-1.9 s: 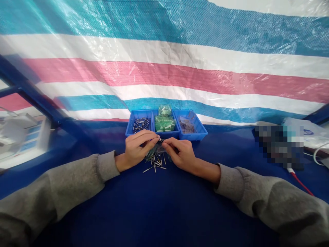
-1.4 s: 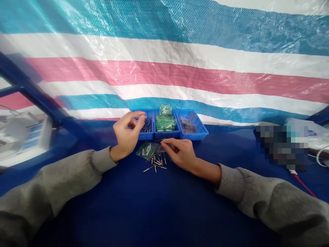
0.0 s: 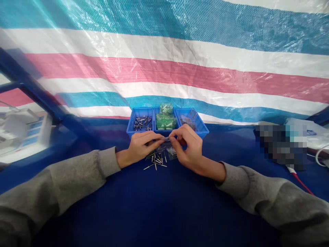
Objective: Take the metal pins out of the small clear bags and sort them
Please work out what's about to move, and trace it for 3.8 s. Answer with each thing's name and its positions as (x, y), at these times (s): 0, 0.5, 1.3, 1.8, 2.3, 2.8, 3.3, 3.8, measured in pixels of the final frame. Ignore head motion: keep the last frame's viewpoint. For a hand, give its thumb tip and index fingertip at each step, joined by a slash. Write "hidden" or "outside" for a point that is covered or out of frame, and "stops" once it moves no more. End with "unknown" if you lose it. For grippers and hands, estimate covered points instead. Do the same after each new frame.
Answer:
small clear bag: (167, 140) (161, 136) (163, 135) (163, 135) (164, 136) (163, 137) (162, 138) (163, 140)
right hand: (173, 136)/(170, 140) (166, 137)/(165, 141) (165, 139)/(164, 139) (167, 138)/(167, 142) (167, 138)/(168, 142) (167, 138)/(167, 142) (166, 139)/(165, 141) (165, 140)/(164, 142)

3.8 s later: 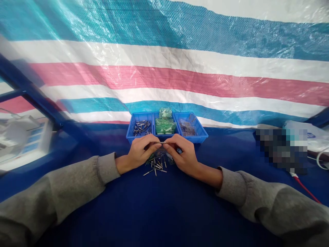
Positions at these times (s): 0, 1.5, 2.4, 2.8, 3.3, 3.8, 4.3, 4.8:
small clear bag: (162, 145) (160, 148) (166, 138) (187, 123) hidden hidden hidden hidden
small clear bag: hidden hidden hidden hidden hidden (167, 146) (165, 144) (161, 141)
right hand: (164, 145)/(163, 147) (164, 144)/(164, 147) (174, 136)/(171, 137) (193, 119)/(187, 114) (166, 154)/(168, 151) (166, 145)/(164, 148) (168, 141)/(167, 142) (165, 143)/(164, 144)

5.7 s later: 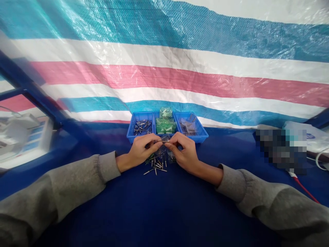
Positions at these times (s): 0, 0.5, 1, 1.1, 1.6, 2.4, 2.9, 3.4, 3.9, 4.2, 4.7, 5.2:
right hand: (166, 143)/(170, 149) (166, 144)/(168, 148) (167, 144)/(167, 147) (166, 145)/(166, 146) (166, 144)/(165, 144) (167, 144)/(166, 145) (167, 144)/(166, 146) (167, 144)/(168, 148) (167, 145)/(167, 148) (166, 146)/(165, 146) stops

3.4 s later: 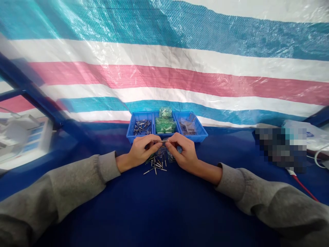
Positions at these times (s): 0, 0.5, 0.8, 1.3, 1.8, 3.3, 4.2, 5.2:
small clear bag: (164, 141) (164, 142) (163, 141) (162, 139) (163, 139) (163, 140) (163, 141) (187, 120)
left hand: (161, 144)/(161, 142) (162, 145)/(162, 145) (161, 143)/(160, 144) (161, 141)/(160, 140) (159, 142)/(158, 144) (159, 142)/(159, 145) (159, 142)/(162, 142) (155, 138)/(158, 136)
right hand: (167, 143)/(167, 147) (167, 143)/(167, 147) (165, 145)/(164, 144) (167, 142)/(167, 145) (167, 142)/(165, 144) (166, 142)/(167, 145) (164, 144)/(164, 145) (186, 116)/(184, 115)

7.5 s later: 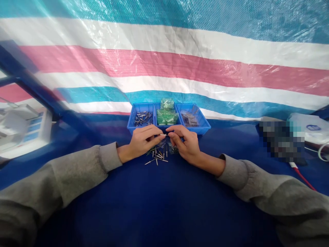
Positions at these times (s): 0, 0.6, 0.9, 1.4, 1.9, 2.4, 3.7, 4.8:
left hand: (164, 137)/(163, 137) (156, 131)/(162, 130) (154, 130)/(160, 132) (162, 136)/(166, 130) (158, 131)/(163, 127) (162, 136)/(160, 132) (156, 133)/(158, 133) (162, 136)/(158, 132)
right hand: (170, 133)/(165, 132) (165, 136)/(168, 144) (166, 135)/(170, 145) (170, 133)/(169, 141) (171, 132)/(165, 133) (166, 136)/(164, 136) (168, 134)/(166, 138) (171, 135)/(163, 131)

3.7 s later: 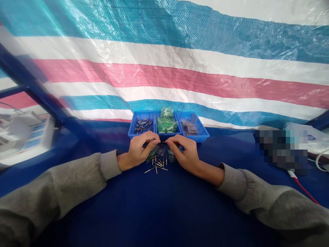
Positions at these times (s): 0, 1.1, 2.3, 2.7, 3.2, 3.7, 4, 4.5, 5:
left hand: (157, 141)/(159, 141) (163, 144)/(159, 140) (163, 142)/(161, 141) (162, 142)/(161, 141) (162, 142)/(161, 142) (154, 139)/(154, 140) (158, 141)/(159, 139) (160, 141)/(168, 138) (162, 143)/(164, 137)
right hand: (169, 142)/(166, 146) (171, 143)/(164, 139) (170, 141)/(166, 142) (170, 141)/(168, 143) (169, 141)/(168, 145) (167, 142)/(167, 146) (167, 142)/(167, 147) (168, 142)/(168, 146) (168, 144)/(165, 143)

